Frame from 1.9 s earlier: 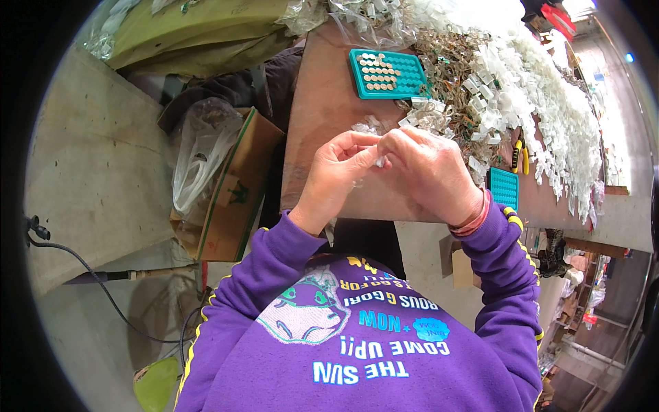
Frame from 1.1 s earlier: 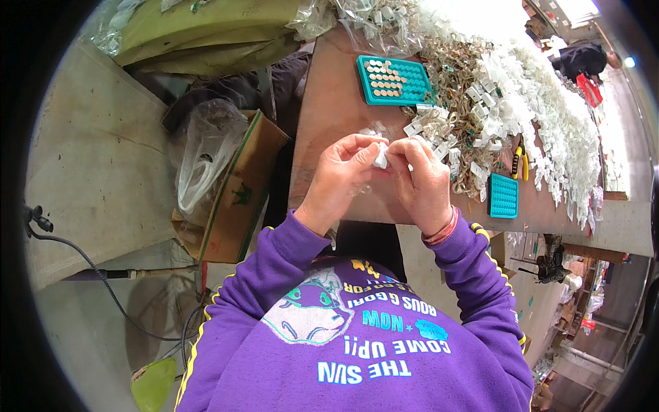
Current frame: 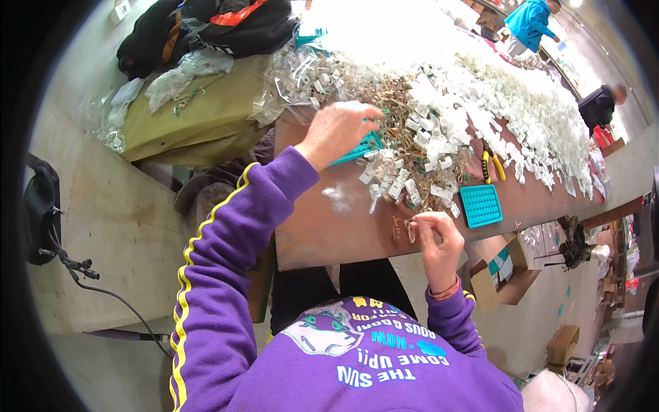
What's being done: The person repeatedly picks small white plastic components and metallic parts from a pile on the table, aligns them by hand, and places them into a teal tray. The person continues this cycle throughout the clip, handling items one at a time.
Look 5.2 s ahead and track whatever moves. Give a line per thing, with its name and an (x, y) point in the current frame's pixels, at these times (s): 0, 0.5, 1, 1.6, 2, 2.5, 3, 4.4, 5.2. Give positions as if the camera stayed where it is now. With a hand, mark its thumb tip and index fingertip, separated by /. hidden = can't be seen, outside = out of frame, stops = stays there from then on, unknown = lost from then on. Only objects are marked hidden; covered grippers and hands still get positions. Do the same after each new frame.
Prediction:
coiled LED wire with green circuit board: hidden hidden (371, 147) (377, 172) (364, 153) (325, 156) (349, 174) (375, 225) (372, 217)
left hand: (373, 128)/(377, 116) (365, 143)/(370, 137) (364, 151)/(363, 142) (359, 184)/(357, 176) (356, 154)/(365, 159) (315, 157)/(325, 154) (336, 175)/(352, 171) (369, 230)/(375, 229) (371, 233)/(370, 228)
right hand: (417, 222)/(418, 218) (423, 211)/(422, 207) (390, 173)/(390, 153) (408, 160)/(401, 158) (391, 163)/(381, 161) (384, 182)/(381, 161) (383, 185)/(380, 167) (385, 223)/(384, 222) (387, 220)/(383, 210)

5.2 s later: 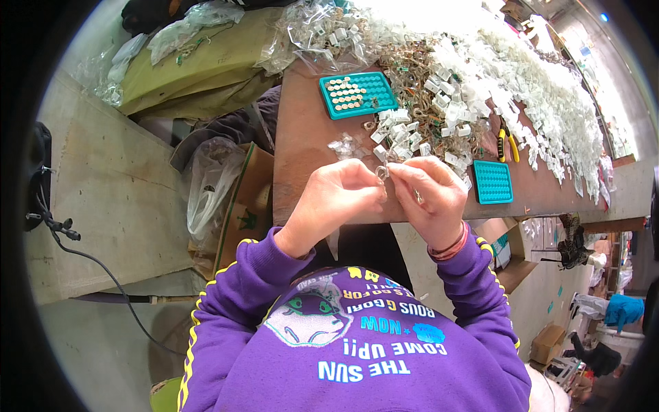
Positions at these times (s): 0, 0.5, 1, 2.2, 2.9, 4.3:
coiled LED wire with green circuit board: (382, 175) (388, 190) (392, 181) (368, 191) (372, 218) (394, 231)
left hand: (379, 193)/(378, 188) (383, 192)/(386, 187) (388, 186)/(385, 180) (343, 170)/(344, 161) (362, 204)/(365, 194) (399, 120)/(400, 107)
right hand: (399, 180)/(395, 169) (386, 186)/(387, 157) (391, 175)/(400, 157) (387, 200)/(390, 200) (371, 209)/(375, 196) (396, 220)/(397, 211)

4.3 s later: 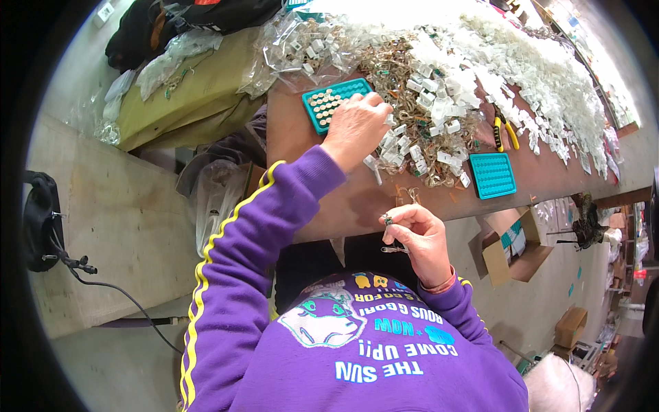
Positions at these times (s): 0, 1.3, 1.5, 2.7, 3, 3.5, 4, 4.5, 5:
coiled LED wire with green circuit board: (390, 239) (388, 218) (383, 223) (369, 242) (365, 241) (357, 240) (334, 170) hidden hidden
white hinged plastic battery case: hidden (376, 185) (365, 184) (353, 193) (342, 191) (339, 190) (314, 120) (315, 118) (311, 115)
left hand: (386, 125)/(385, 112) (368, 195)/(369, 195) (362, 195)/(361, 188) (354, 208)/(347, 202) (350, 207)/(338, 200) (333, 198)/(329, 198) (303, 126)/(310, 122) stops
right hand: (391, 228)/(391, 219) (389, 187)/(384, 181) (385, 189)/(377, 184) (363, 207)/(365, 211) (356, 218)/(358, 214) (352, 218)/(354, 219) (373, 113)/(372, 108) (360, 98)/(360, 94) (351, 95)/(350, 90)

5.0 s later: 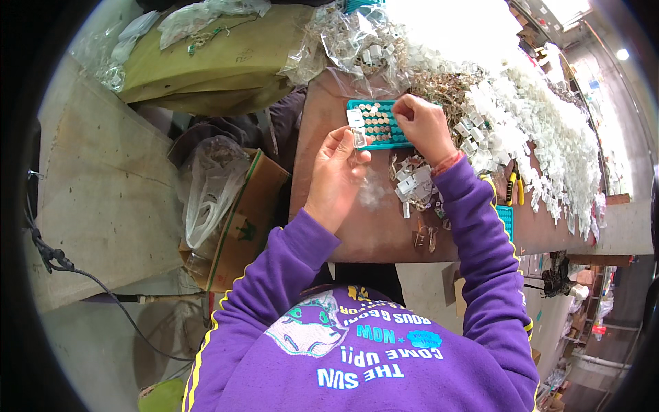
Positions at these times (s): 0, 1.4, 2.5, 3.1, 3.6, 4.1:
coiled LED wire with green circuit board: hidden hidden hidden hidden (373, 237) (381, 255)
white hinged plastic battery case: (357, 128) (377, 140) (370, 134) (367, 138) (396, 189) (384, 216)
left hand: (342, 132)/(351, 129) (364, 140)/(367, 139) (357, 137)/(361, 134) (354, 141)/(358, 139) (382, 181)/(398, 175) (370, 203)/(389, 201)
right hand: (394, 115)/(395, 109) (387, 147)/(383, 137) (387, 132)/(389, 126) (378, 157)/(372, 140) (400, 178)/(403, 170) (386, 231)/(391, 212)

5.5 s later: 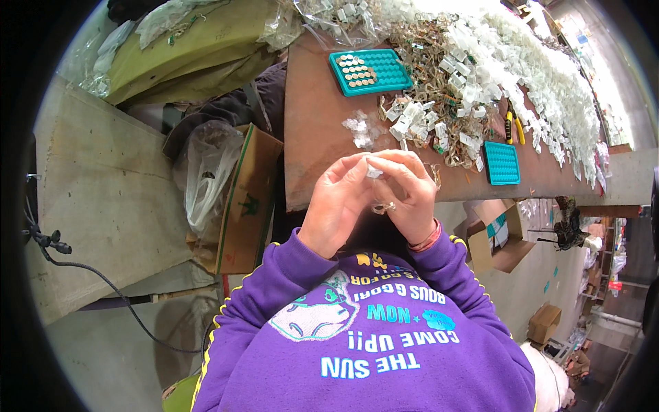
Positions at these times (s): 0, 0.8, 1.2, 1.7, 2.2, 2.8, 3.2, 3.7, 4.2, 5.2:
coiled LED wire with green circuit board: (382, 205) (364, 172) (362, 174) (370, 174) (371, 177) (370, 182) (368, 183) (365, 185) (363, 187) hidden
white hinged plastic battery case: (374, 170) (360, 140) (360, 141) (363, 144) (372, 146) (375, 150) (374, 154) (372, 155) (371, 155) hidden
left hand: (355, 162)/(368, 154) (344, 139)/(354, 126) (345, 140)/(352, 126) (347, 144)/(355, 130) (358, 140)/(367, 131) (358, 144)/(370, 137) (363, 147)/(372, 142) (363, 145)/(372, 142) (362, 146)/(372, 145) (373, 95)/(371, 86)
right hand: (378, 177)/(378, 151) (391, 149)/(393, 140) (401, 148)/(397, 141) (397, 141)/(393, 137) (400, 140)/(394, 133) (384, 145)/(386, 140) (384, 150)/(388, 145) (386, 154)/(387, 149) (384, 156)/(383, 149) (436, 176)/(437, 172)

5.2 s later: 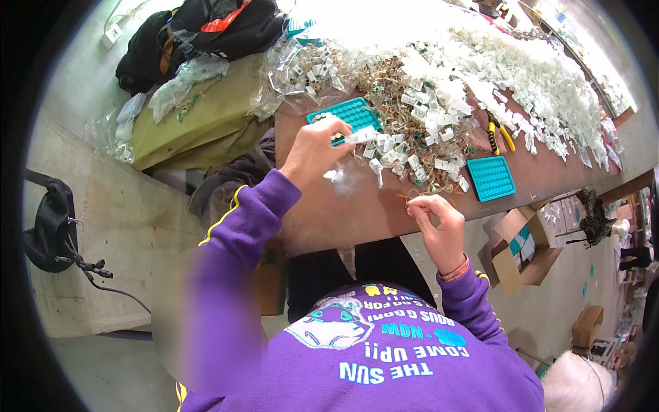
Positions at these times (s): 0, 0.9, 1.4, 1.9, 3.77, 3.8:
white hinged plastic battery case: (361, 135) (326, 202) (338, 187) (331, 196) (352, 193) (353, 196)
coiled LED wire bundle: (411, 208) (347, 177) (354, 212) (360, 206) (369, 234) (368, 236)
left hand: (349, 144)/(344, 137) (323, 181)/(338, 175) (341, 187)/(354, 182) (351, 192)/(362, 185) (356, 210)/(350, 200) (357, 212)/(350, 203)
right hand: (413, 207)/(413, 202) (365, 182)/(366, 178) (387, 222)/(372, 219) (368, 206)/(364, 209) (365, 210)/(362, 210) (365, 213)/(363, 211)

